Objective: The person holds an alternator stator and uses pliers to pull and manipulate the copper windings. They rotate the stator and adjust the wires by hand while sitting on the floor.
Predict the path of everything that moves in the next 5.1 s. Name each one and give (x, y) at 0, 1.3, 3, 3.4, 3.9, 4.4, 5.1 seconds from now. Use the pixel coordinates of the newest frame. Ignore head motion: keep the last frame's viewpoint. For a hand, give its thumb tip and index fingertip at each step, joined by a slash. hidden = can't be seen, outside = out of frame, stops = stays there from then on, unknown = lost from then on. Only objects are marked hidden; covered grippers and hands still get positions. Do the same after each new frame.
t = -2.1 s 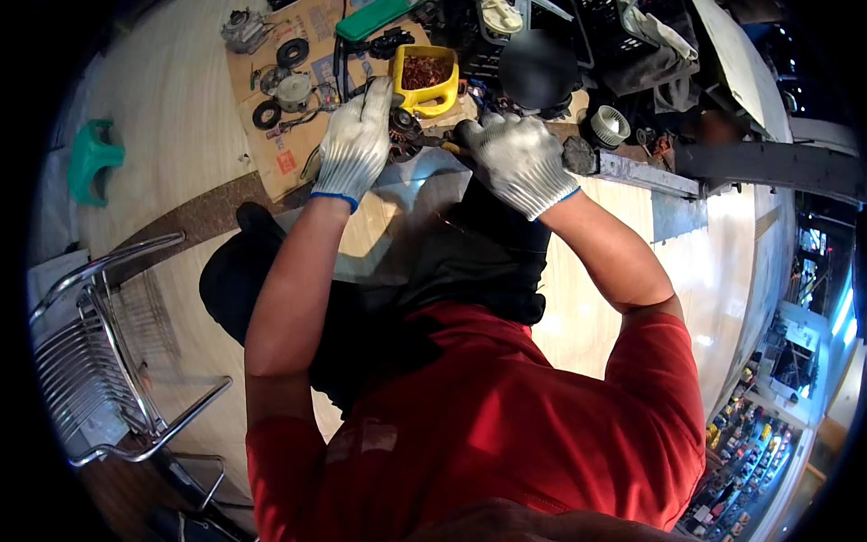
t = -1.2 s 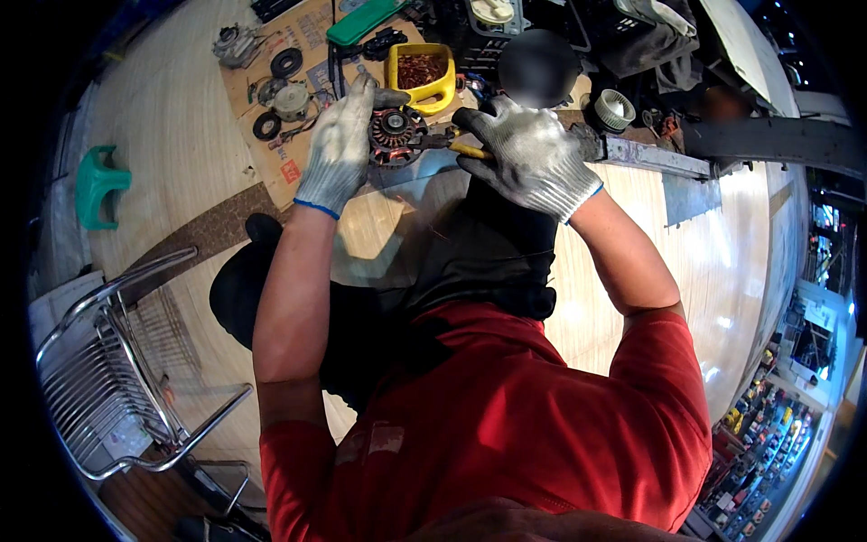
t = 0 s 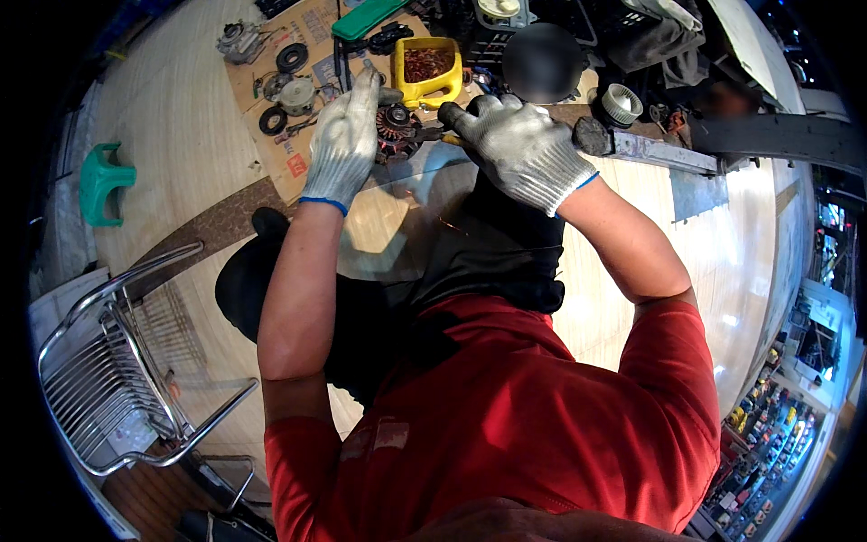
round stator with copper windings: (396, 131) (404, 130) (404, 107) (374, 111) (361, 119) (342, 130) (294, 121)
yellow-handled pliers: (446, 135) (467, 139) (446, 138) (453, 118) (464, 104) (525, 71) (433, 108)
left hand: (371, 71)/(392, 91) (385, 80)/(398, 80) (377, 81)/(375, 73) (337, 81)/(353, 86) (318, 81)/(355, 76) (301, 89)/(327, 78) (247, 98)/(282, 76)
right hand: (479, 135)/(456, 102) (494, 148)/(479, 119) (454, 166)/(463, 140) (477, 131)/(476, 97) (490, 115)/(481, 81) (520, 84)/(524, 68) (449, 116)/(451, 111)

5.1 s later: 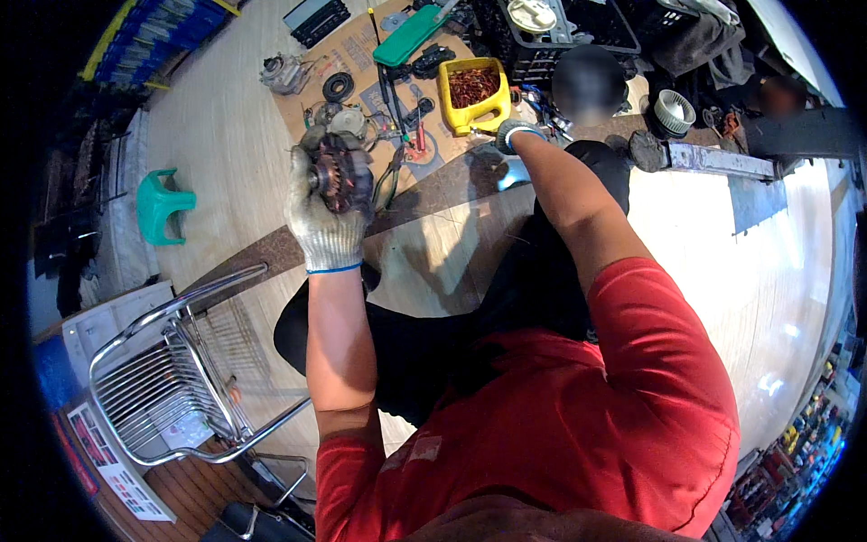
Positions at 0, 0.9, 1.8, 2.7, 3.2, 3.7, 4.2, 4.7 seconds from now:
round stator with copper windings: (337, 175) (381, 197) (439, 181) (421, 131) (425, 145) (426, 141) (421, 144) (407, 143)
left hand: (288, 156)/(318, 132) (331, 176)/(366, 159) (422, 135)/(435, 126) (386, 111)/(426, 110) (393, 124)/(425, 110) (385, 118)/(439, 113) (377, 120)/(431, 115) (365, 125)/(415, 110)
right hand: (501, 139)/(503, 133) (498, 109)/(503, 113) (455, 169)/(462, 150) (468, 120)/(484, 121) (465, 153)/(470, 142) (470, 157)/(472, 141) (462, 146)/(468, 134) (451, 159)/(449, 141)

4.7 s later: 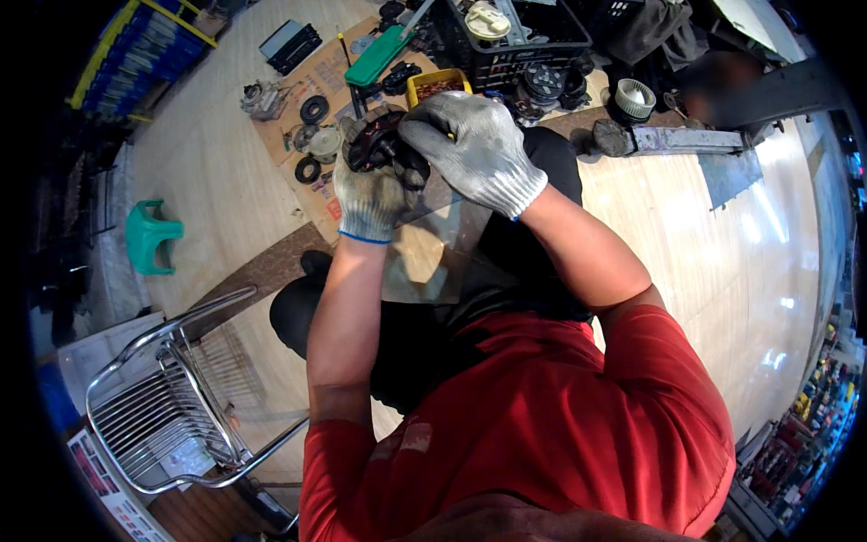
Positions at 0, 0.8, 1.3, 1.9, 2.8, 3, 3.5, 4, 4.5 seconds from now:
round stator with copper windings: (378, 141) (406, 144) (404, 140) (405, 143) (378, 134) (376, 134) (364, 133) (366, 136) (373, 132)
left hand: (340, 128)/(383, 110) (403, 149)/(404, 114) (410, 148)/(402, 107) (390, 143)/(397, 109) (335, 121)/(388, 105) (336, 125)/(385, 108) (334, 126)/(388, 114) (329, 129)/(394, 117) (345, 124)/(395, 115)
right hand: (414, 140)/(412, 127) (477, 154)/(464, 137) (463, 140)/(463, 128) (462, 139)/(458, 128) (435, 159)/(430, 146) (432, 169)/(423, 149) (455, 174)/(440, 158) (453, 165)/(448, 158) (464, 155)/(461, 149)

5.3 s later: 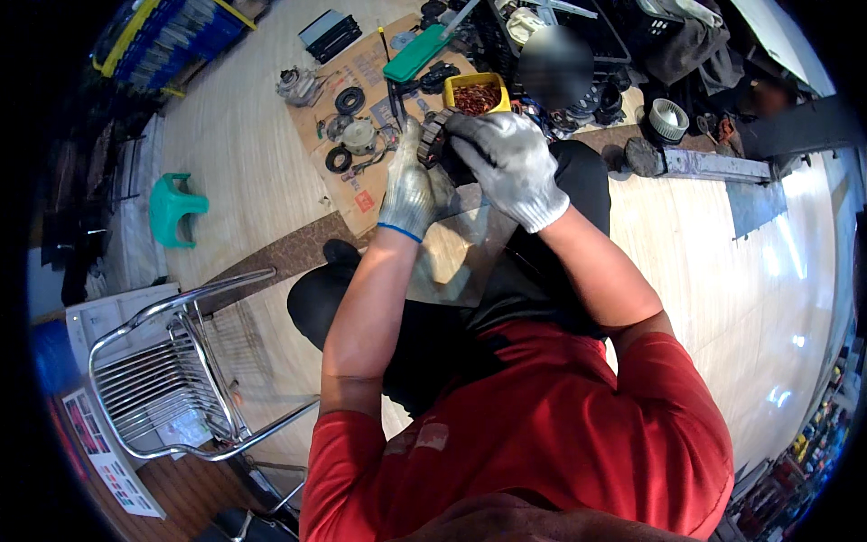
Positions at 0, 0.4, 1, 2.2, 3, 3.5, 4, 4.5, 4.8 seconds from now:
round stator with copper windings: (435, 140) (442, 138) (470, 154) (461, 182) (469, 154) (463, 158) (460, 161) (457, 165) (459, 168)
left hand: (405, 118)/(446, 112) (415, 120)/(438, 116) (462, 137)/(461, 120) (445, 126)/(455, 125) (445, 137)/(449, 115) (459, 140)/(459, 117) (454, 140)/(454, 118) (442, 142)/(457, 119) (443, 139)/(459, 120)
right hand: (456, 146)/(456, 127) (471, 217)/(456, 197) (501, 143)/(498, 140) (490, 171)/(481, 170) (498, 145)/(486, 151) (496, 157)/(482, 154) (493, 163)/(480, 160) (496, 167)/(482, 166) (499, 164)/(487, 160)

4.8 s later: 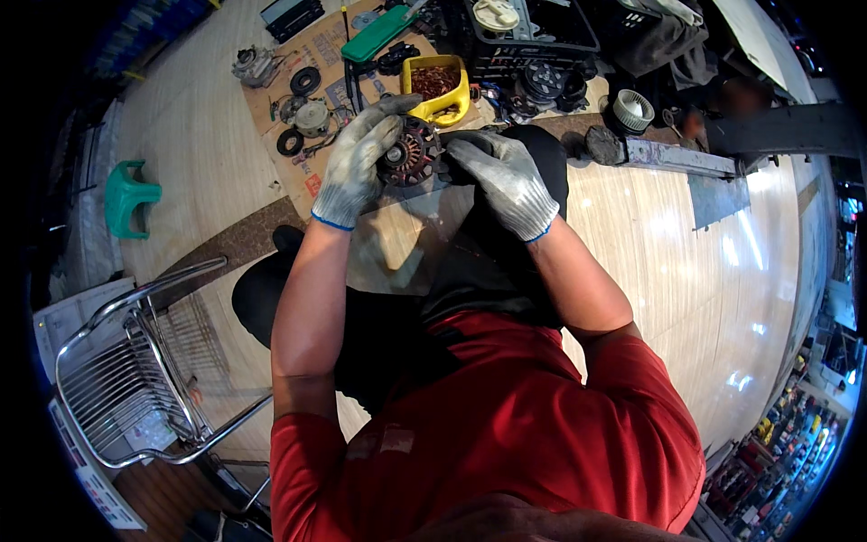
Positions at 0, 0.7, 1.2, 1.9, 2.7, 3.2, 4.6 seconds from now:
round stator with copper windings: (409, 152) (401, 160) (422, 131) (397, 131) (339, 125) (324, 117) (329, 115)
left hand: (393, 120)/(412, 100) (383, 120)/(403, 108) (378, 119)/(386, 89) (372, 116)/(394, 102) (309, 114)/(358, 97) (298, 113)/(345, 93) (372, 125)/(363, 93)
right hand: (452, 148)/(440, 143) (432, 171)/(434, 162) (457, 129)/(446, 139) (428, 141)/(419, 142) (423, 194)/(408, 173) (423, 172)/(410, 172) (376, 147)/(379, 135)

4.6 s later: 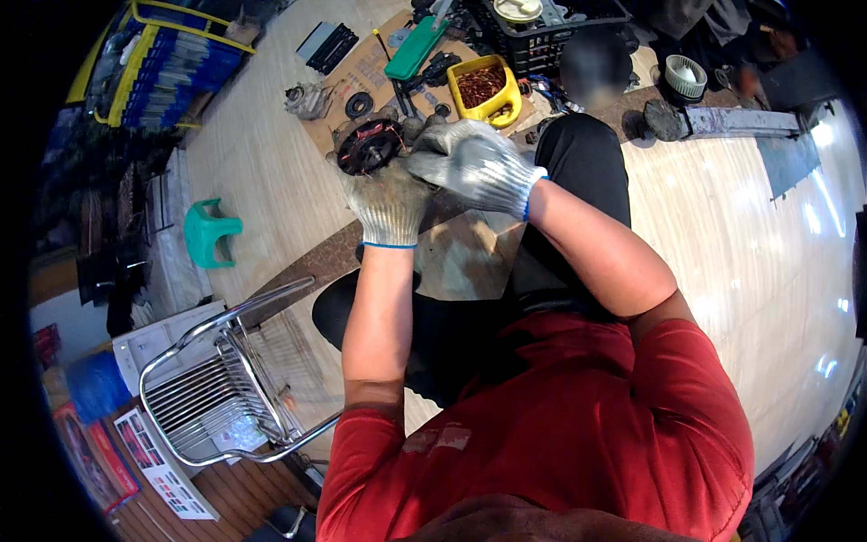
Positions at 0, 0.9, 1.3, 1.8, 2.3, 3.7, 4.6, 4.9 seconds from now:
round stator with copper windings: (370, 146) (386, 138) (404, 138) (426, 146) (441, 148) stops
left hand: (409, 149)/(399, 117) (335, 154)/(402, 115) (350, 138)/(400, 117) (396, 139)/(421, 128) (410, 139)/(418, 119) (379, 143)/(420, 112) (384, 137)/(420, 117) (386, 135)/(426, 115)
right hand: (417, 169)/(420, 155) (450, 125)/(448, 121) (444, 123)/(444, 138) (464, 173)/(448, 145) (467, 156)/(459, 170) (476, 165)/(466, 160) (485, 180)/(470, 166) (473, 159)/(467, 171)

